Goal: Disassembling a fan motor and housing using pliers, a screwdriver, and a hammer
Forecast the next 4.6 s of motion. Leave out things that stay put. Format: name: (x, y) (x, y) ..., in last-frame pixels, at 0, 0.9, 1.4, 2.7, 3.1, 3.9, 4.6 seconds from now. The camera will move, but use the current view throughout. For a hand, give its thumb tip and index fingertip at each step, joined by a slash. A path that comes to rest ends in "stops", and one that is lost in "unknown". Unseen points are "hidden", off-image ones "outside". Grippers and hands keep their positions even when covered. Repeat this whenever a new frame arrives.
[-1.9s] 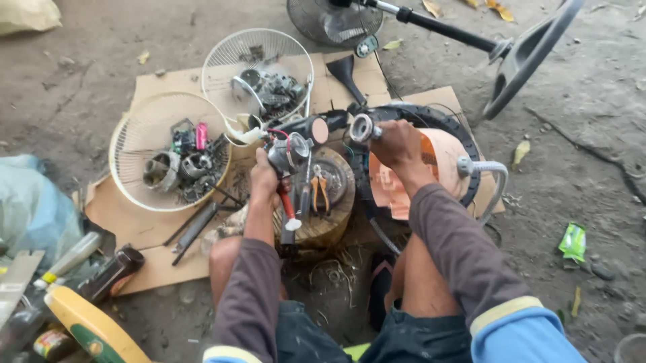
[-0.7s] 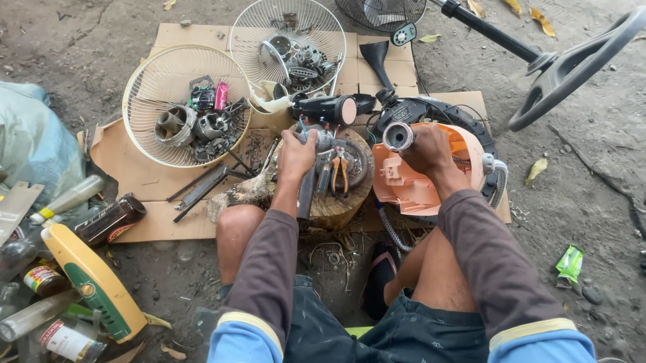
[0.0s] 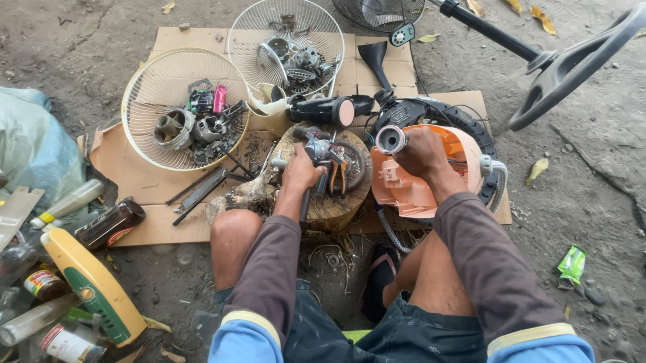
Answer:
braided hose with metal end fitting: (392, 140) (377, 152) (376, 161) (376, 150) (371, 147) (360, 154) (362, 146)
left hand: (324, 168)/(302, 148) (376, 155)/(364, 138) (384, 169)/(373, 149) (364, 136)/(356, 135) (358, 131)/(351, 133) (353, 136)/(351, 141) (334, 145)/(336, 140)
right hand: (394, 147)/(401, 148) (384, 156)/(392, 156) (382, 169)/(384, 166) (401, 123)/(399, 124) (395, 136)/(390, 133) (356, 163)/(368, 152) (368, 157)/(382, 158)

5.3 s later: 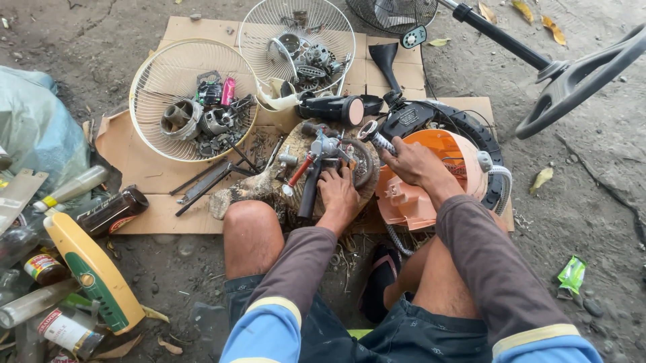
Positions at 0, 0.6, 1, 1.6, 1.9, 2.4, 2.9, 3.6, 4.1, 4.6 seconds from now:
metal gas regulator with red hose: (323, 148) (323, 148) (323, 148) (323, 148) (323, 148) (323, 148) (323, 148) (327, 155) (333, 151) (287, 139)
orange-handled pliers: (345, 166) (352, 182) (359, 192) (270, 128) (259, 156) (254, 163) stops
left hand: (355, 188)/(341, 172) (362, 203)/(344, 180) (367, 211)/(339, 189) (283, 153)/(267, 138) (256, 172)/(255, 165) (299, 148)/(305, 136) (374, 143)/(373, 131) (327, 185)/(310, 166) (328, 158)/(327, 139) (295, 147)/(279, 131)
right hand: (381, 153)/(396, 157) (382, 150)/(397, 157) (386, 147)/(400, 155) (387, 147)/(399, 155) (382, 151)/(396, 157) (383, 151)/(383, 141) (382, 160)/(375, 145) (378, 158)/(380, 148) stops

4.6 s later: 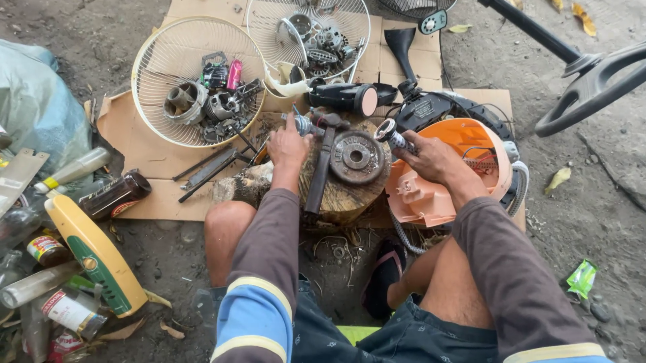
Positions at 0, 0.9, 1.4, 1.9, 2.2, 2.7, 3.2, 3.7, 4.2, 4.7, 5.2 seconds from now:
braided hose with metal end fitting: (397, 139) (391, 149) (380, 153) (390, 154) (382, 159) (376, 163) (379, 166) (376, 160) (376, 165) (375, 164) (368, 165)
orange plastic housing: (450, 169) (455, 169) (449, 169) (456, 170) (453, 165) (446, 164) (448, 171) (449, 162) (447, 165) (447, 163) (435, 162)
hammer with dark handle: (323, 161) (323, 161) (323, 161) (323, 161) (366, 144) hidden (472, 155) (431, 165) (437, 151) outside (413, 165)
left hand: (310, 134)/(294, 116) (381, 147)/(375, 134) (366, 152)/(359, 140) (332, 181)/(318, 156) (344, 165)/(333, 165) (398, 168)/(387, 161) (359, 194)/(353, 198) (352, 195)/(344, 196) (358, 184)/(351, 186) (386, 181)/(374, 182) (349, 191)/(339, 199)
right hand: (397, 152)/(402, 145) (393, 164)/(396, 153) (398, 162)/(398, 160) (406, 164)/(408, 165) (397, 168)/(400, 169) (392, 171)/(399, 173) (386, 172)/(395, 172) (387, 168)/(396, 168) (387, 175)/(390, 173) (383, 174)/(391, 173) (380, 177)/(385, 174)

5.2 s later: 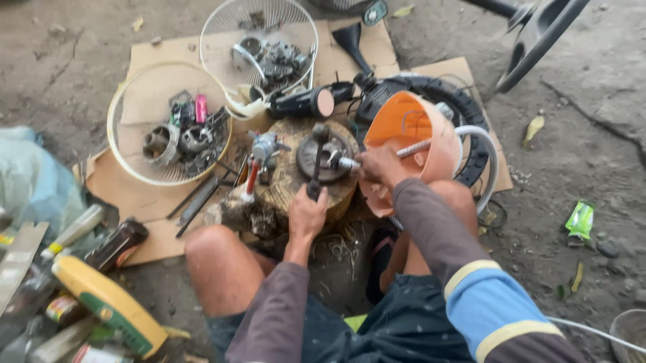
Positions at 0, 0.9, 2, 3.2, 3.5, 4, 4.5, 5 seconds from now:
braided hose with metal end fitting: (347, 163) (360, 152) (351, 158) (351, 157) (350, 159) (352, 160) stops
orange plastic housing: (410, 146) (422, 136) (419, 148) (418, 162) (419, 166) (418, 159) (422, 173) (419, 169)
hammer with dark handle: (318, 158) (342, 151) (316, 172) (335, 159) (334, 166) (345, 134) (315, 156) (340, 159)
left hand: (327, 192)/(320, 201) (337, 183)/(330, 185) (323, 206)/(318, 215) (333, 192)/(326, 194) (333, 196)/(326, 200) (352, 173)/(340, 176) (326, 186)/(322, 193) (343, 192)/(337, 197)
right hand: (361, 173)/(366, 168) (361, 157)/(372, 155) (374, 164)/(371, 157) (363, 163)/(367, 164) (360, 168)/(368, 167) (362, 165)/(371, 164) (360, 168)/(372, 169) (362, 174)/(374, 173)

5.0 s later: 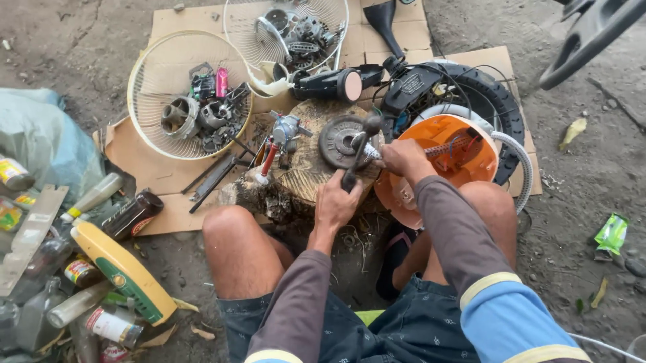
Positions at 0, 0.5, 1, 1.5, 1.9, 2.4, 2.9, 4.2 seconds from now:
hammer with dark handle: (361, 148) (344, 157) (358, 160) (374, 170) (339, 154) (331, 156) (385, 163) (333, 160)
left hand: (359, 182)/(353, 186) (344, 186)/(337, 191) (352, 188)/(345, 194) (362, 180)/(356, 179) (344, 181)/(339, 189) (342, 190)/(336, 199) (375, 173)/(370, 169) (338, 192)/(337, 200)
right hand: (378, 162)/(391, 162) (390, 148)/(395, 153) (388, 157)/(395, 159) (384, 156)/(393, 156) (381, 151)/(392, 155) (378, 161)/(385, 161) (387, 157)/(389, 157) (379, 165)/(390, 162)

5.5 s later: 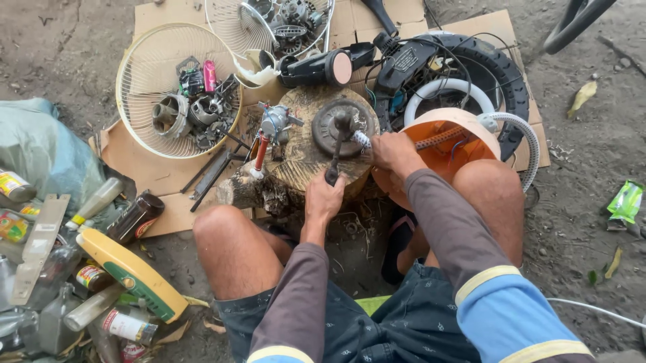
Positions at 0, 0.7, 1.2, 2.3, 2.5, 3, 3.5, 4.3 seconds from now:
orange plastic housing: (440, 148) (436, 152) (445, 142) (442, 148) (439, 140) (440, 152) (447, 134) (450, 131)
hammer with dark handle: (338, 144) (325, 115) (346, 125) (265, 161) (343, 114) (343, 139) (313, 172) (318, 180)
left hand: (344, 177)/(337, 186) (342, 158)/(340, 168) (346, 164)/(341, 173) (356, 137)/(352, 140) (350, 150)/(340, 141) (342, 170)/(338, 179) (359, 146)/(351, 154) (350, 144)/(346, 142)
right hand: (375, 151)/(384, 149) (375, 154)/(382, 157) (378, 150)/(385, 152) (372, 148)/(382, 149) (373, 147)/(381, 148) (373, 153)/(378, 156) (374, 137)/(381, 142) (378, 152)/(383, 146)

